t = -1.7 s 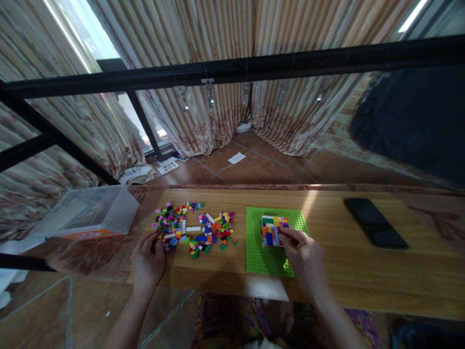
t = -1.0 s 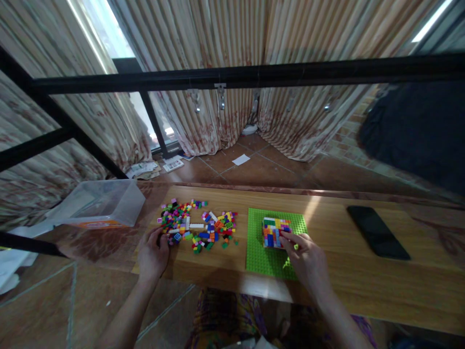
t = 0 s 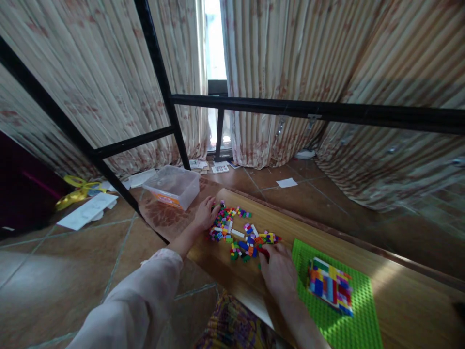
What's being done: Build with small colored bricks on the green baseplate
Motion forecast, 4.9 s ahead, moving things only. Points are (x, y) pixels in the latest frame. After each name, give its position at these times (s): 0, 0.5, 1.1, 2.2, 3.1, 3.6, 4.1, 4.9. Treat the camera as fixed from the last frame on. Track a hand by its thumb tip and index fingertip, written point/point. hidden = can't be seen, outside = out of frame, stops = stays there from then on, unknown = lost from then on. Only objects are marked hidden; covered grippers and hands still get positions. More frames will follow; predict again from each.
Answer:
long red brick: (263, 252) (266, 255) (272, 253) (344, 289) (337, 283) (338, 288) stops
left hand: (218, 207)/(218, 201) (230, 221)/(233, 214) (214, 222)/(215, 217) (219, 222)/(218, 218) stops
right hand: (264, 252)/(261, 250) (271, 257)/(264, 255) (278, 258)/(269, 252) (352, 296)/(346, 293) (343, 291)/(338, 290) (350, 289)/(344, 285) (343, 286)/(335, 288) (266, 239)/(260, 236)

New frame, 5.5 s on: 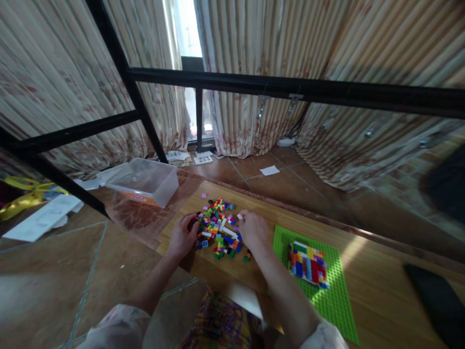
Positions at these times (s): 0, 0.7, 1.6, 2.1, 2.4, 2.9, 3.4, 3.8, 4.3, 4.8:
white brick: (240, 216) (328, 268) (321, 269) stops
long white brick: (230, 233) (230, 233) (230, 233) (230, 233) (230, 233) (230, 233) (228, 231) (249, 238) (286, 251) (326, 268)
right hand: (244, 218)/(239, 219) (330, 273)/(327, 268) (322, 270)/(319, 267) (323, 272)/(318, 269) (326, 272)/(321, 269) (286, 257)/(280, 252) (230, 231)/(227, 232) (227, 227)/(226, 230) (290, 255)/(284, 255) (328, 267)/(325, 270)

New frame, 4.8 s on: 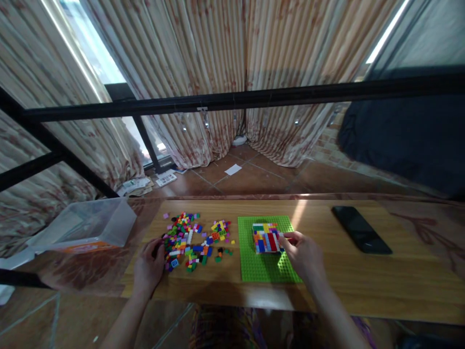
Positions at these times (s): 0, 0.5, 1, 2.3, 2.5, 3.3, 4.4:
right hand: (281, 236)/(281, 240) (279, 234)/(277, 237) (281, 242)/(279, 237) (283, 237)/(284, 239) (251, 249)/(252, 249) (201, 252)/(198, 254) (196, 240)/(195, 244)

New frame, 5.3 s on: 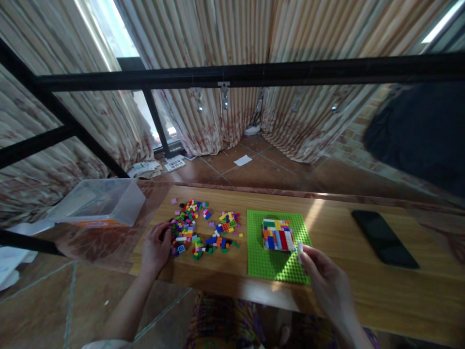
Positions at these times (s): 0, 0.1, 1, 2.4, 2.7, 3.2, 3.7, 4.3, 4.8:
white brick: (300, 248) (299, 248) (275, 251) (277, 240) stops
left hand: (171, 229)/(172, 226) (171, 229)/(172, 226) (270, 266)/(276, 242) (274, 252)/(277, 231) (275, 249)/(277, 232) (272, 250)/(280, 234) (192, 245)/(188, 228) (164, 234)/(164, 227) (165, 234)/(166, 228)
right hand: (301, 254)/(297, 248) (300, 252)/(295, 247) (278, 257)/(272, 254) (301, 259)/(295, 256) (299, 259)/(292, 255) (297, 263)/(292, 259) (290, 271)/(286, 266) (232, 220)/(229, 215) (236, 223)/(233, 224)

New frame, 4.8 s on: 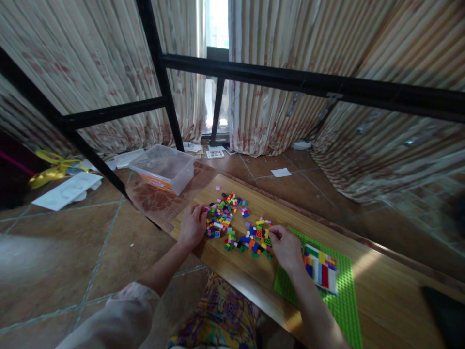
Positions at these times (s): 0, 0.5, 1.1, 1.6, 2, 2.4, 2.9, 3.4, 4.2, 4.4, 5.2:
small yellow brick: (259, 223) (260, 222) (307, 256) (341, 274) stops
right hand: (272, 232)/(267, 231) (264, 223)/(255, 224) (312, 262)/(307, 254) (342, 275)/(335, 271) (341, 274)/(331, 274) (341, 273)/(330, 273) (345, 274)/(335, 277) (293, 263)/(285, 261) (267, 235)/(265, 233) (267, 236)/(264, 233) (269, 242)/(263, 240)

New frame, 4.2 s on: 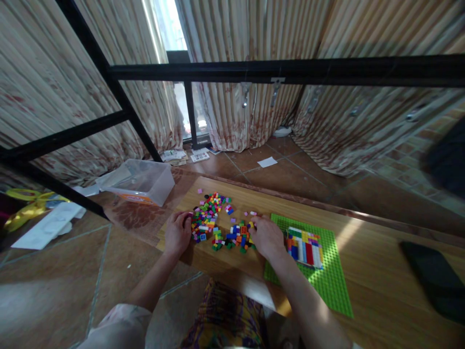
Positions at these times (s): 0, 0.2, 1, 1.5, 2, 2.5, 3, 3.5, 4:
small green brick: hidden hidden hidden hidden (245, 250) (244, 247) (328, 271) (322, 263) (320, 260)
right hand: (253, 228)/(251, 226) (253, 228)/(251, 226) (254, 234)/(249, 234) (245, 257)/(238, 260) (260, 262)/(252, 259) (245, 250)/(241, 245) (330, 276)/(328, 272) (326, 264)/(322, 263) (319, 260)/(318, 259)

